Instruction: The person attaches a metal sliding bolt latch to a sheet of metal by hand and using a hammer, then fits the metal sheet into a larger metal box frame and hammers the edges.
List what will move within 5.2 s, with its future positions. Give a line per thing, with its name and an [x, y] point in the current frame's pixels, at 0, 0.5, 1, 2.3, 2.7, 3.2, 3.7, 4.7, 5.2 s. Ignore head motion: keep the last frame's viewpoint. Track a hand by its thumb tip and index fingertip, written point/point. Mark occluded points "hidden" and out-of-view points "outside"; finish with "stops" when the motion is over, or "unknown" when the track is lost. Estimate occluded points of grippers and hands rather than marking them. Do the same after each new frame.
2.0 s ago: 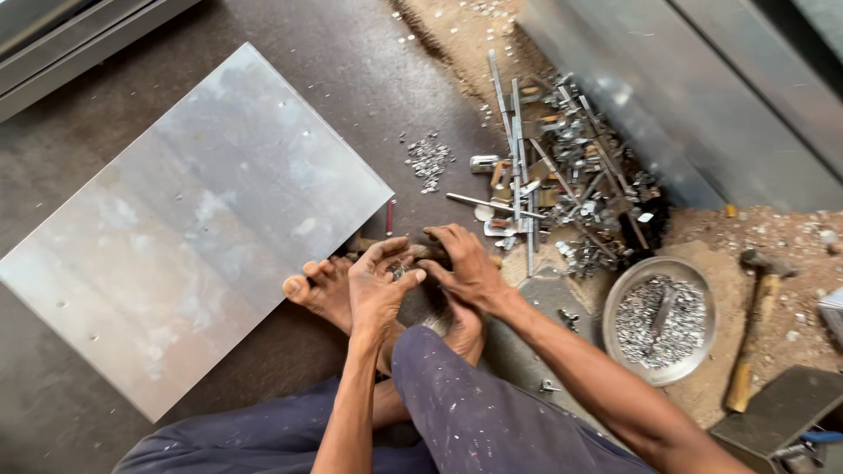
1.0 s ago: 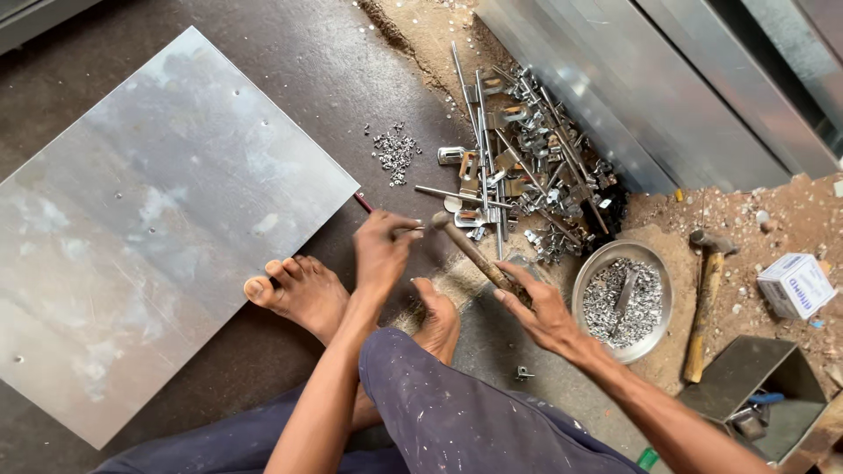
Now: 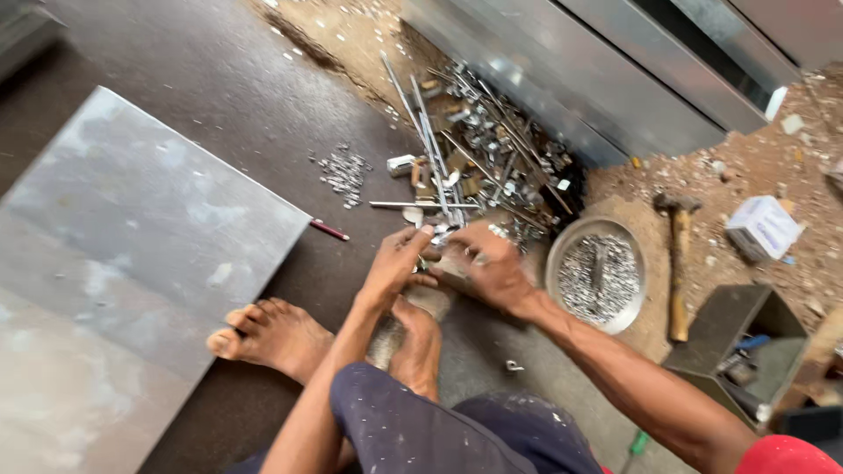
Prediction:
sliding bolt rod with hasp: [424, 204] [424, 204] [424, 204] [410, 213] [478, 210] [481, 192] [476, 184] [263, 290] [278, 358]
small metal latch staple: hidden hidden hidden hidden [124, 315] [124, 315] [124, 315] [124, 315] [163, 310]
small metal bolt guide bracket: [424, 261] [430, 276] [426, 275] [171, 351] [153, 346] [142, 366] [181, 385] [211, 364] [280, 378]
left hand: [426, 232]/[434, 238] [435, 256]/[436, 263] [431, 255]/[433, 259] [181, 345]/[165, 324] [154, 369]/[119, 351] [144, 373]/[140, 371] [159, 375]/[152, 371] [213, 375]/[204, 360] [155, 313]/[156, 303]
right hand: [455, 257]/[455, 238] [500, 239]/[492, 226] [523, 212]/[521, 200] [411, 193]/[396, 158] [465, 204]/[480, 207] [488, 204]/[505, 209] [498, 171]/[488, 166] [281, 321]/[278, 323] [284, 345]/[293, 356]

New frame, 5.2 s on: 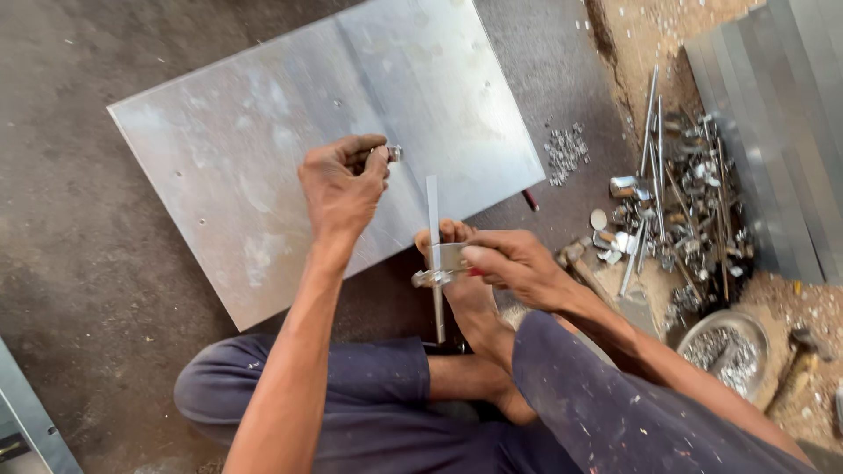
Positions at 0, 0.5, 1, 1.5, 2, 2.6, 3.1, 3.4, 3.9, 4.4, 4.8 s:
sliding bolt rod with hasp: [440, 259] [439, 231] [389, 210] [376, 223] [378, 219] [383, 215] [384, 211] [382, 217] [376, 219] stops
red pencil: [529, 200] [529, 200] [529, 200] [529, 200] [529, 200] [529, 200] [529, 200] [486, 209] [418, 216] [458, 196] [407, 226]
small metal latch staple: [391, 154] [428, 205] [391, 189] [367, 211] [367, 206] [499, 200] hidden hidden hidden hidden hidden
small metal bolt guide bracket: [323, 165] [323, 165] [328, 218] [333, 266] [341, 234] [352, 161] [350, 162] [346, 173] [335, 175] stops
small metal bolt guide bracket: [432, 278] [425, 245] [370, 226] [385, 243] [385, 236] [385, 236] [392, 226] [389, 234] [384, 235] stops
left hand: [380, 151]/[380, 142] [328, 192]/[312, 166] [397, 278]/[399, 262] [377, 261]/[371, 248] [361, 229]/[350, 218] [369, 187]/[327, 142] [393, 239]/[353, 142] [393, 241]/[347, 144] [386, 240]/[342, 152] [385, 231]/[347, 154] [380, 229]/[341, 152]
right hand: [474, 254]/[464, 267] [477, 232]/[462, 246] [420, 229]/[400, 219] [415, 239]/[396, 209] [423, 219]/[388, 204] [477, 202]/[479, 190] [548, 215]/[556, 196] [481, 215]/[478, 204] [414, 220]/[408, 210] [451, 206]/[444, 196] [405, 237]/[402, 222]

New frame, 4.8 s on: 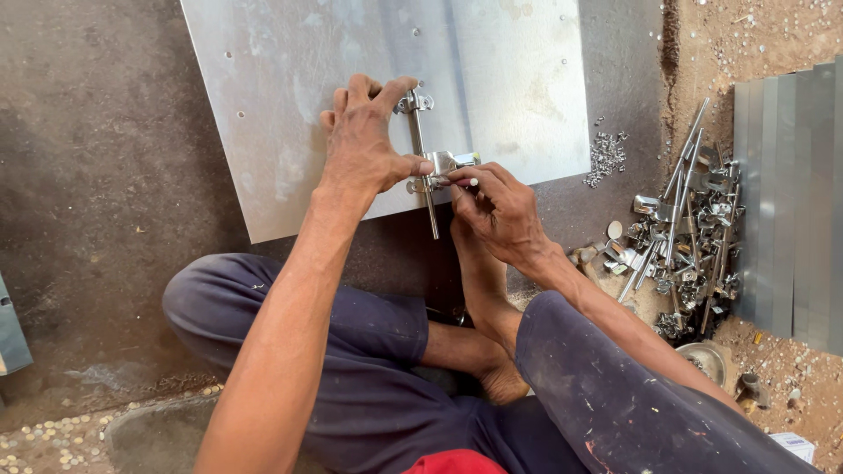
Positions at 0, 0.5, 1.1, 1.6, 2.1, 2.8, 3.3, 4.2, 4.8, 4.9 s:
sliding bolt rod with hasp: [427, 163] [424, 164] [420, 165] [424, 167] [425, 166] [425, 168] [439, 174] [443, 171] [432, 162] [430, 162]
red pencil: [460, 182] [448, 189] [454, 162] [441, 100] [427, 105] [497, 171] [514, 175] [512, 185] [499, 180] [495, 178]
left hand: [428, 179]/[415, 87] [430, 178]/[416, 89] [433, 178]/[413, 89] [431, 181]/[415, 92] [430, 178]/[417, 92] [432, 178]/[406, 84] [442, 173]/[413, 112] [431, 163]/[398, 145] [460, 184]/[462, 157] [458, 184]/[458, 159]
right hand: [455, 191]/[454, 177] [443, 194]/[440, 178] [443, 161]/[443, 157] [441, 101]/[438, 93] [423, 112]/[418, 100] [502, 161]/[490, 173] [513, 161]/[503, 173] [497, 180]/[481, 175] [485, 186]/[486, 170] [480, 187]/[481, 170]

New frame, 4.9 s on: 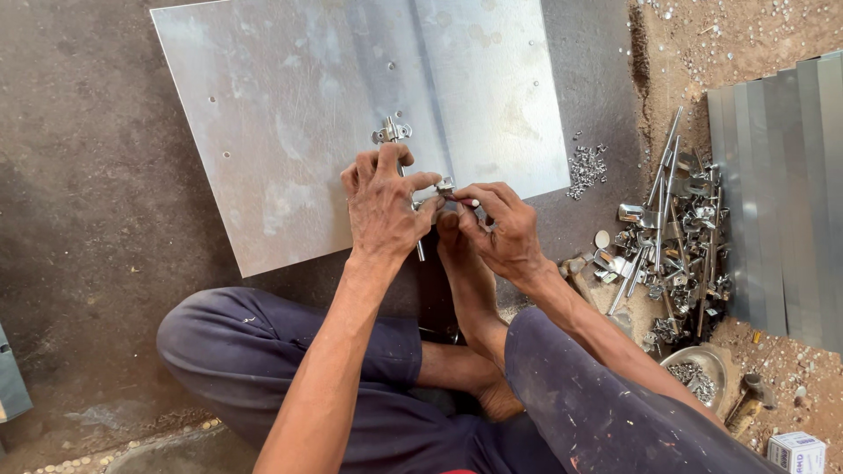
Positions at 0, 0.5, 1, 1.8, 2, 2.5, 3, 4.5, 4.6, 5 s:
flat metal sheet panel: [360, 125] [360, 125] [360, 125] [360, 125] [382, 115] [404, 116] [382, 131] stops
wooden-handled ball-peen hammer: [584, 287] [584, 287] [584, 287] [584, 287] [584, 287] [584, 287] [584, 287] [469, 245] [471, 239] [491, 237]
sliding bolt rod with hasp: [407, 188] [405, 189] [397, 191] [333, 252] stops
red pencil: [462, 200] [459, 186] [508, 225] [516, 210] stops
steel hole punch: hidden hidden [430, 334] [430, 334] [430, 334] [430, 334] hidden [381, 194] [392, 186] [386, 172]
small metal latch staple: [444, 187] [444, 188] [525, 204] stops
small metal bolt guide bracket: [391, 133] [391, 133] [386, 133] [381, 259] [380, 288] [380, 288] hidden hidden hidden hidden
left hand: [439, 206]/[437, 182] [434, 203]/[436, 182] [403, 188]/[372, 132] [404, 242]/[373, 222] [295, 182]/[322, 193] [349, 205]/[365, 223] [401, 272]/[389, 265] [397, 189]/[405, 184] [404, 191]/[406, 182] [402, 181]/[404, 169]
right hand: [459, 207]/[458, 191] [454, 190]/[454, 178] [501, 232]/[507, 224] [530, 189]/[529, 190] [560, 151]/[549, 168] [566, 150]/[568, 170] [551, 199]/[546, 201] [503, 288]/[498, 252] [506, 285]/[502, 252] [519, 287]/[520, 250]

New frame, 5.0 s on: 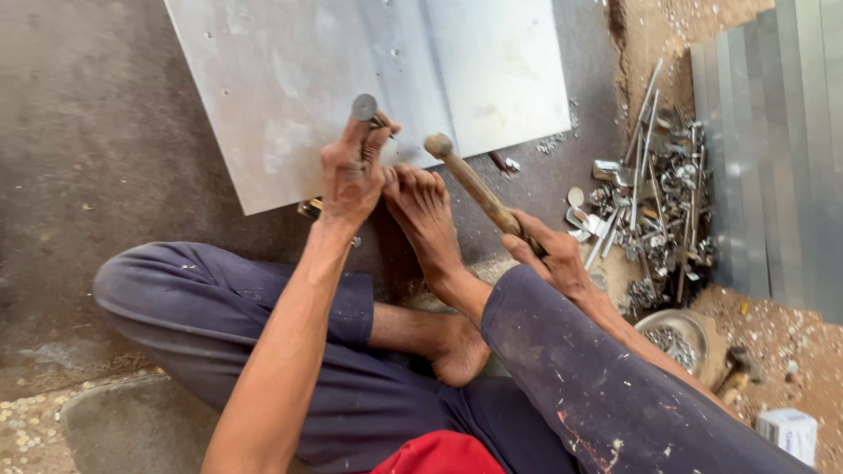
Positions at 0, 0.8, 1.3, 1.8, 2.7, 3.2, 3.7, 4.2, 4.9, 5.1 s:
wooden-handled ball-peen hammer: [479, 192] [518, 163] [489, 184] [563, 185] [563, 139] [521, 141] [588, 156] [548, 130] [476, 144] [463, 153]
steel hole punch: [367, 112] [394, 134] [391, 130] [423, 129] [439, 98] [434, 104] [441, 119] [380, 116] [327, 83] [365, 63]
left hand: [386, 127]/[388, 114] [392, 144]/[398, 128] [395, 143]/[402, 129] [423, 141]/[426, 127] [445, 107]/[447, 98] [439, 110]/[439, 106] [446, 127]/[446, 114] [394, 111]/[397, 109] [341, 91]/[344, 80] [380, 73]/[384, 64]
right hand: [506, 242]/[509, 206] [540, 239]/[531, 207] [519, 238]/[512, 220] [564, 242]/[561, 228] [570, 211]/[561, 188] [547, 211]/[538, 188] [579, 232]/[581, 196] [552, 187]/[548, 194] [501, 202]/[504, 174] [482, 208]/[490, 170]

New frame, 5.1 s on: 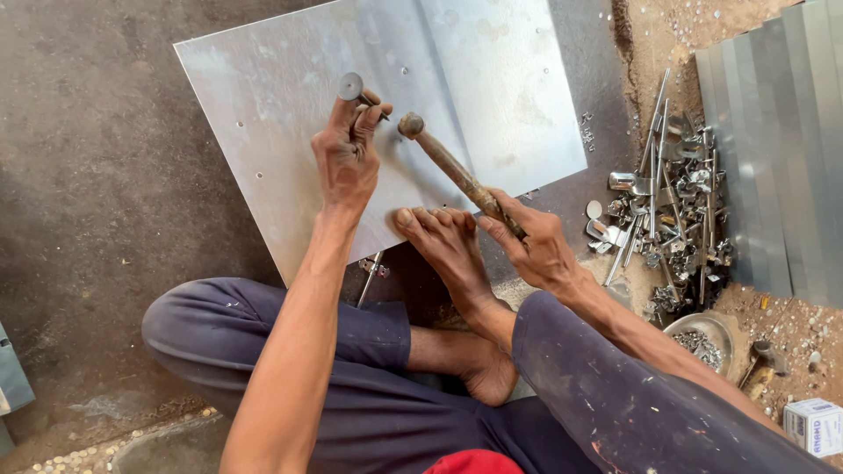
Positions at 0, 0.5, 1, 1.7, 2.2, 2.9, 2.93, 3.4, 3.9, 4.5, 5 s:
wooden-handled ball-peen hammer: [461, 176] [523, 137] [493, 147] [496, 139] [550, 231] [550, 252] [557, 257] [539, 236] [539, 236] [539, 236] hidden
steel hole punch: [356, 92] [385, 111] [371, 92] [401, 103] [378, 144] [347, 230] [337, 244] [429, 313] stops
small metal bolt guide bracket: hidden hidden hidden hidden hidden hidden hidden hidden [392, 264] [289, 296] [408, 194]
left hand: [373, 103]/[375, 95] [393, 122]/[392, 112] [393, 105]/[394, 100] [399, 107]/[404, 103] [387, 145]/[398, 130] [368, 220]/[378, 221] [364, 227]/[373, 227] [398, 263]/[364, 231] [418, 296]/[388, 244] [293, 298]/[275, 265] [414, 214]/[412, 193]
right hand: [484, 225]/[488, 186] [526, 216]/[524, 182] [514, 216]/[510, 193] [515, 209]/[514, 201] [562, 275]/[560, 256] [570, 288]/[564, 270] [572, 290]/[569, 269] [526, 189]/[524, 181] [575, 138]/[580, 124] [566, 99]/[567, 98] [461, 206]/[452, 197]

